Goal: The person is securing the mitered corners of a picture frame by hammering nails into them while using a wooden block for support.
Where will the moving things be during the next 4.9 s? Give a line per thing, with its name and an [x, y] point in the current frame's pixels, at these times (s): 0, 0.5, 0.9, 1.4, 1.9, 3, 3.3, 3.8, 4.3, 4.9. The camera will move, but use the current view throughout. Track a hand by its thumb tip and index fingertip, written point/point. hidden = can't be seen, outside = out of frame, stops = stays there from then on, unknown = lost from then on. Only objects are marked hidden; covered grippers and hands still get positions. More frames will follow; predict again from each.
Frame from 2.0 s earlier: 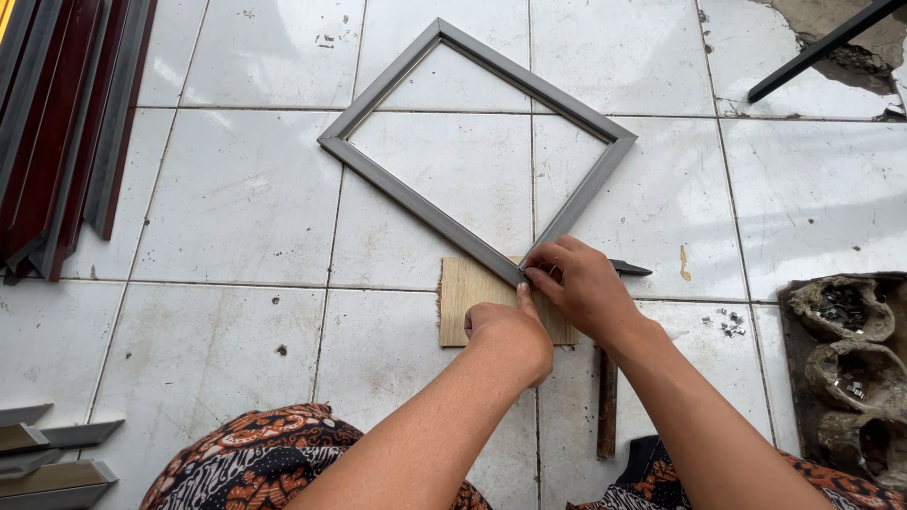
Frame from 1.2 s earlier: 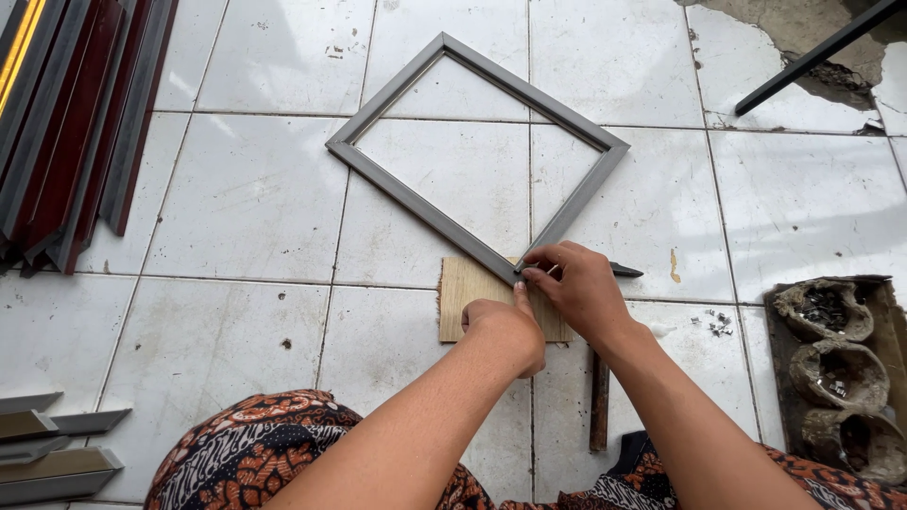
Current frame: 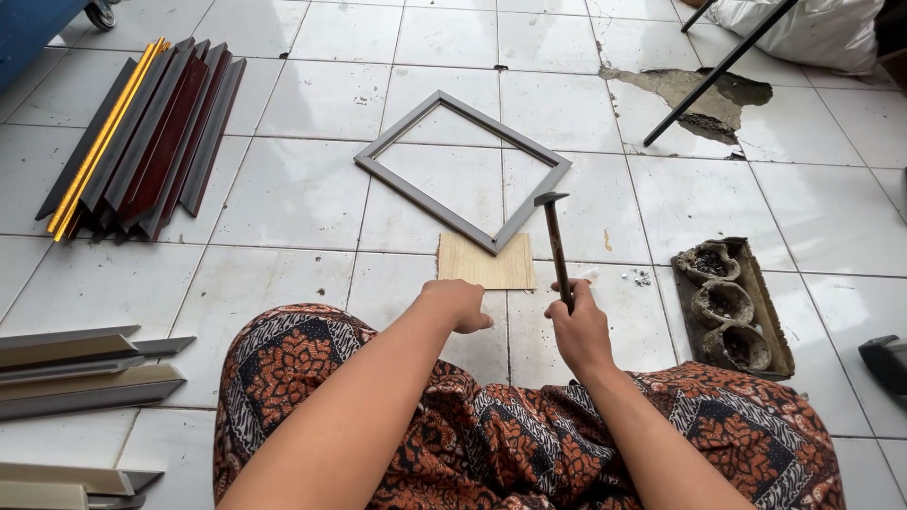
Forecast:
wooden-handled hammer: [558, 256] [525, 271] [520, 272] [519, 256] [518, 261] [518, 258] [512, 274] [511, 272] [557, 285] [554, 298]
left hand: [487, 319]/[475, 297] [505, 311]/[500, 288] [502, 312]/[492, 288] [505, 315]/[488, 301] [504, 315]/[485, 300] [503, 313]/[483, 302] [505, 313]/[484, 303] [504, 312]/[483, 304] [504, 313]/[485, 300] [507, 312]/[490, 301]
right hand: [554, 309]/[555, 293] [535, 302]/[541, 281] [535, 307]/[535, 274] [533, 296]/[530, 258] [531, 298]/[525, 263] [529, 294]/[527, 262] [522, 307]/[518, 274] [525, 305]/[521, 273] [553, 300]/[563, 292] [598, 265]/[605, 277]

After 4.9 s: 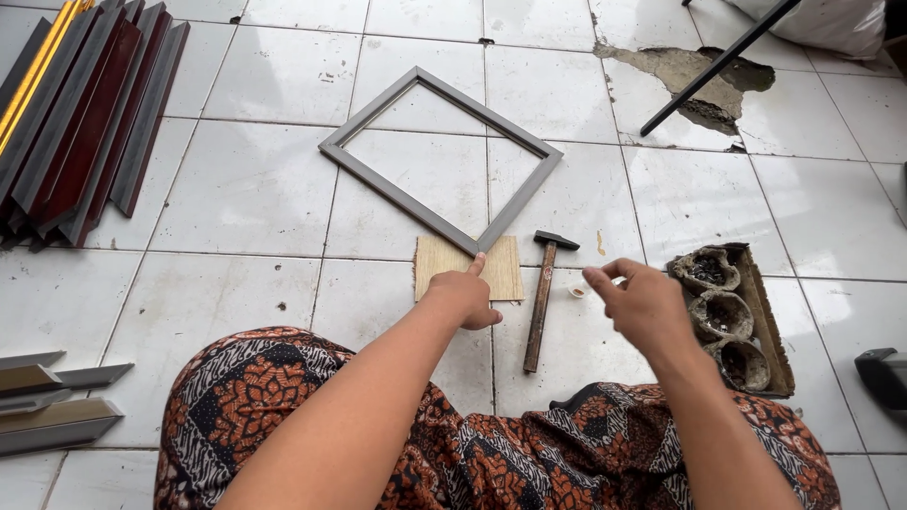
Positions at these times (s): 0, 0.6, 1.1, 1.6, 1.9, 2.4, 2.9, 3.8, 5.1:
small metal V-nail: hidden hidden hidden [638, 289] [631, 242] [492, 242] [484, 246] [477, 249] [476, 252]
left hand: [494, 316]/[475, 302] [499, 315]/[482, 296] [507, 302]/[488, 290] [508, 311]/[488, 297] [511, 320]/[491, 301] [506, 321]/[486, 293] [516, 336]/[489, 305] [508, 345]/[495, 306] [487, 344]/[502, 309]
right hand: [595, 272]/[600, 283] [655, 272]/[655, 272] [650, 280]/[646, 276] [639, 284]/[639, 285] [632, 245]/[634, 250] [494, 244]/[493, 244] [494, 246]/[487, 240] [480, 252]/[476, 236] [482, 258]/[478, 253]

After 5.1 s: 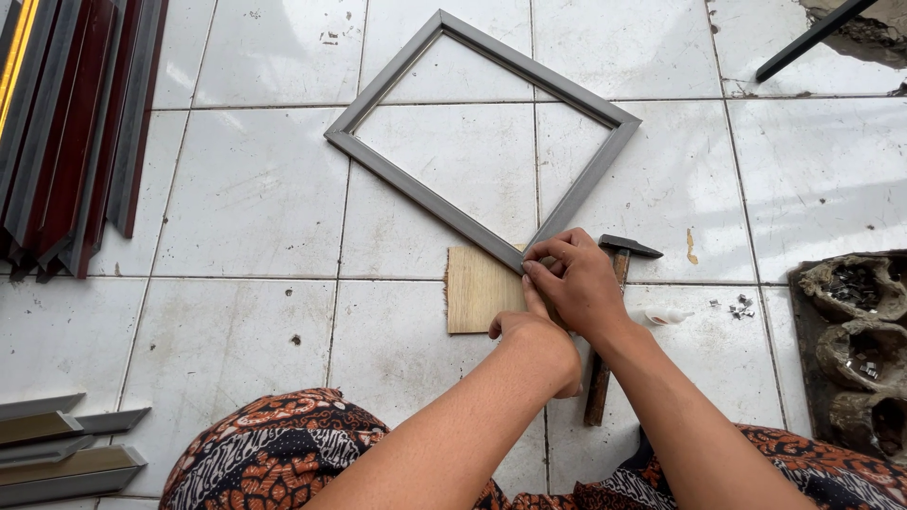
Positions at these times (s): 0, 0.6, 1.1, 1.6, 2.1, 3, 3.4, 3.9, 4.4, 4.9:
wooden-handled hammer: [607, 333] [607, 333] [607, 333] [607, 333] [611, 336] [612, 325] [589, 319] [580, 323] [566, 325] [578, 321]
left hand: [541, 378]/[559, 323] [556, 395]/[547, 320] [572, 393]/[548, 324] [568, 398]/[540, 331] [542, 362]/[528, 315] [534, 378]/[531, 360] [545, 380]/[542, 316] [543, 370]/[542, 307] [546, 362]/[538, 307] [541, 374]/[517, 334]
right hand: [533, 268]/[529, 260] [541, 270]/[531, 259] [536, 272]/[529, 261] [551, 277]/[544, 258] [602, 373]/[638, 319] [623, 385]/[614, 386] [601, 365]/[597, 380] [593, 379]/[589, 381] [586, 377]/[585, 381] [592, 387]/[594, 336]

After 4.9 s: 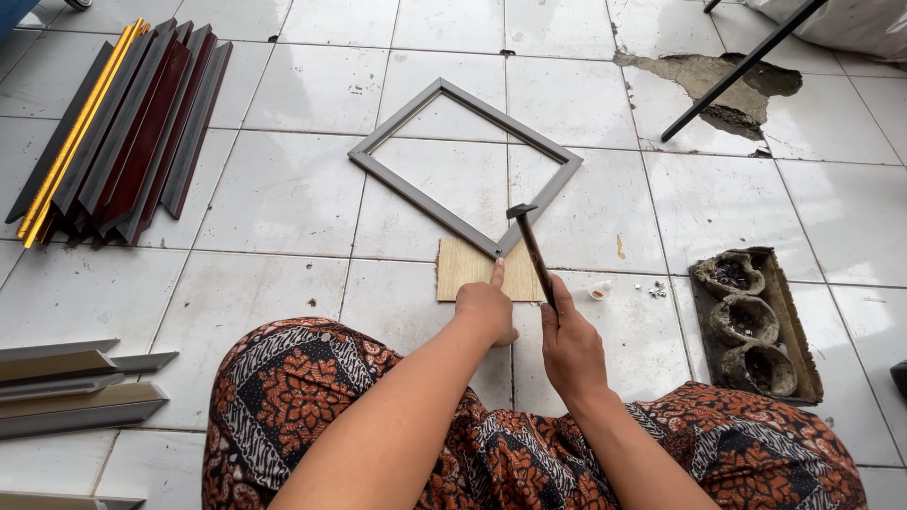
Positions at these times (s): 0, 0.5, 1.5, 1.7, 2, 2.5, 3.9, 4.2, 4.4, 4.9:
gray picture frame: [466, 163] [466, 163] [466, 163] [466, 163] [466, 163] [467, 162] [504, 172] [503, 168] [522, 151] [561, 169]
wooden-handled hammer: [539, 264] [527, 282] [528, 277] [526, 270] [560, 284] [571, 304] stops
left hand: [511, 330]/[491, 305] [515, 334]/[487, 308] [517, 334]/[488, 311] [519, 335]/[490, 309] [520, 331]/[493, 307] [500, 267]/[498, 271] [557, 241]/[544, 211] [488, 203]/[494, 222] [479, 190]/[494, 203] [469, 172]/[489, 193]
right hand: [548, 305]/[549, 275] [539, 319]/[540, 294] [542, 316]/[540, 284] [540, 315]/[540, 282] [564, 308]/[568, 295] [568, 311]/[577, 291] [555, 242]/[545, 257] [545, 238]/[538, 250] [539, 237]/[529, 249] [681, 209]/[656, 223]

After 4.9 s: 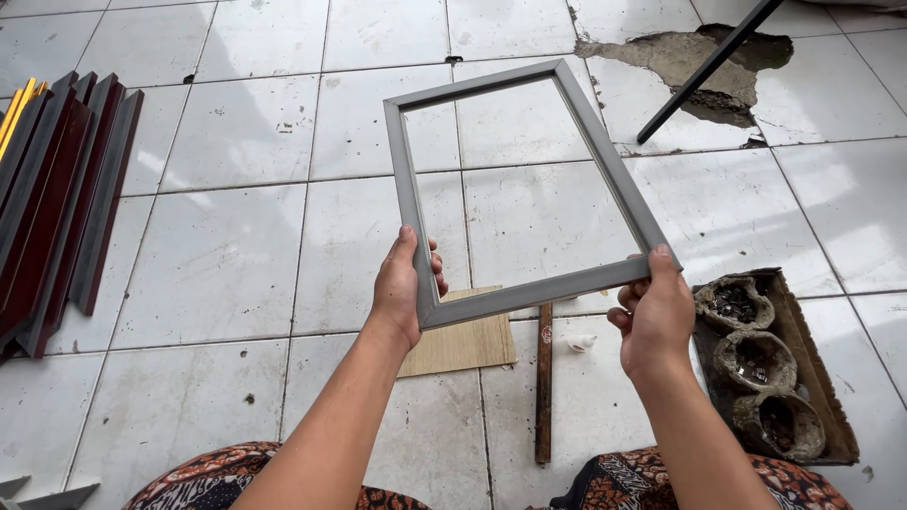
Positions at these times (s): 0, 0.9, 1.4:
gray picture frame: [520, 194] [491, 169] [551, 196]
left hand: [400, 228]/[429, 247] [431, 246]/[447, 237] [375, 220]/[442, 212]
right hand: [664, 247]/[635, 262] [505, 299]/[484, 306] [670, 251]/[642, 242]

